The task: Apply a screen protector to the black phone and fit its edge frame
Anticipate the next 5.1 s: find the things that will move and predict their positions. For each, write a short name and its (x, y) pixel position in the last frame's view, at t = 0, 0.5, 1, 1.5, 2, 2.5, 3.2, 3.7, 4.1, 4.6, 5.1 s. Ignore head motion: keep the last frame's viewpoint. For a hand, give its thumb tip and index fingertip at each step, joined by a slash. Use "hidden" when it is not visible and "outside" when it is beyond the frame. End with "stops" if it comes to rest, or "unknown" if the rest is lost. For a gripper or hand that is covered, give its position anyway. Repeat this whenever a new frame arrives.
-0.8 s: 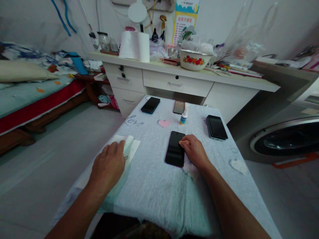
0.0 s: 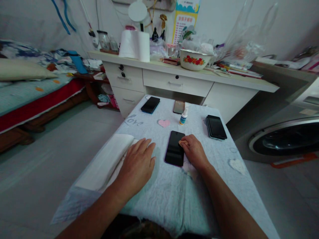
small orange cloth: (183, 143) (182, 143) (182, 145) (182, 145) (183, 135) (174, 131) (183, 134) (184, 136) (184, 135) (180, 132) (173, 131)
left hand: (153, 156)/(155, 145) (173, 139)/(175, 134) (168, 134)/(173, 130) (170, 134)/(175, 129) (170, 134)/(175, 129) (168, 133)/(172, 124) (169, 135)/(173, 125) (169, 134)/(173, 125) (169, 134)/(172, 125) (168, 134)/(171, 125) (167, 134)/(170, 123)
right hand: (182, 142)/(180, 142) (182, 143)/(179, 143) (181, 144)/(179, 145) (181, 145)/(180, 146) (183, 134)/(182, 135) (175, 130)/(174, 131) (183, 133)/(183, 134) (184, 136)/(183, 137) (184, 134)/(183, 135) (180, 132)/(179, 133) (174, 131)/(173, 133)

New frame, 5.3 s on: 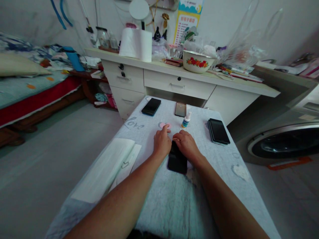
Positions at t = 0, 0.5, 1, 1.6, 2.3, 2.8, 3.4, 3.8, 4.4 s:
left hand: (166, 137)/(170, 126) (166, 137)/(171, 133) (167, 137)/(172, 133) (168, 137)/(173, 134) (171, 138)/(175, 135) (171, 138)/(173, 134) (168, 138)/(170, 138) (167, 139)/(170, 137) (170, 139)/(172, 136)
right hand: (175, 138)/(173, 140) (175, 137)/(173, 138) (175, 138)/(174, 139) (175, 140)/(173, 142) (179, 136)/(177, 138) (177, 134)/(175, 136) (176, 134)/(174, 136) (174, 139)/(172, 141) (178, 144)/(175, 146)

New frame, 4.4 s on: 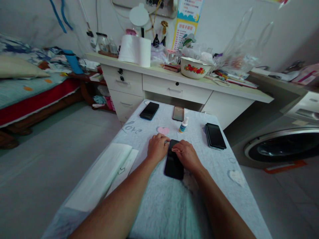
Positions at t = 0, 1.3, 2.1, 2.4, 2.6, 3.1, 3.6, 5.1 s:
small orange cloth: (174, 150) (175, 153) (178, 148) (173, 151) (175, 148) (179, 143) (173, 144) (176, 141)
right hand: (175, 149)/(173, 151) (175, 152)/(172, 154) (178, 148)/(176, 148) (174, 151)/(171, 152) (175, 147)/(173, 148) (179, 142)/(177, 143) (173, 142)/(171, 143) (175, 141)/(174, 142)

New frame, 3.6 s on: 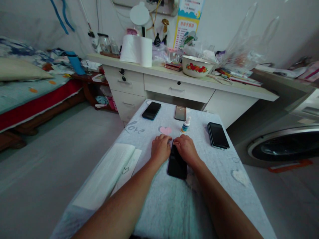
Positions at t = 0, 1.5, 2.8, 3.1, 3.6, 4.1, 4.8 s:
small orange cloth: (176, 143) (178, 141) (177, 139) (182, 139) (186, 142) (179, 145) (182, 142)
right hand: (175, 142)/(174, 143) (178, 140)/(177, 142) (176, 138)/(175, 139) (180, 139)/(180, 140) (185, 141)/(184, 142) (178, 144)/(176, 145) (180, 142)/(180, 142)

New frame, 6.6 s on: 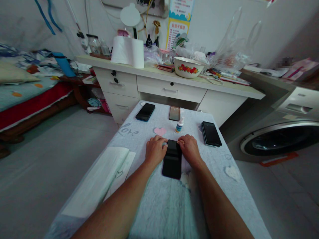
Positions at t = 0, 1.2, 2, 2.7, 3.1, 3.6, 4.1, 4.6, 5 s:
small orange cloth: (180, 142) (179, 141) (171, 152) (179, 141) (179, 148) (178, 141) (176, 155) (180, 153) (182, 142)
right hand: (179, 141)/(178, 142) (178, 141)/(177, 142) (170, 153)/(169, 155) (178, 140)/(177, 141) (178, 147)/(177, 148) (177, 140)/(176, 141) (176, 155)/(174, 157) (179, 154)/(178, 155) (181, 142)/(180, 143)

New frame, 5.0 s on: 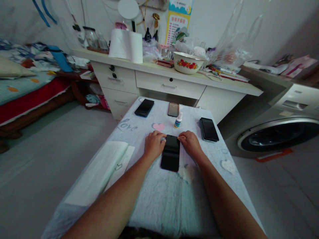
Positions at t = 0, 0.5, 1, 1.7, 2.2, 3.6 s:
small orange cloth: (180, 137) (180, 144) (179, 153) (181, 150) stops
left hand: (164, 140)/(166, 137) (164, 140)/(166, 137) (164, 140)/(166, 137) (159, 152)/(160, 151) (161, 168)/(157, 164) (161, 163)/(160, 160)
right hand: (179, 137)/(178, 138) (179, 144)/(178, 144) (179, 154)/(177, 154) (181, 150)/(178, 150) stops

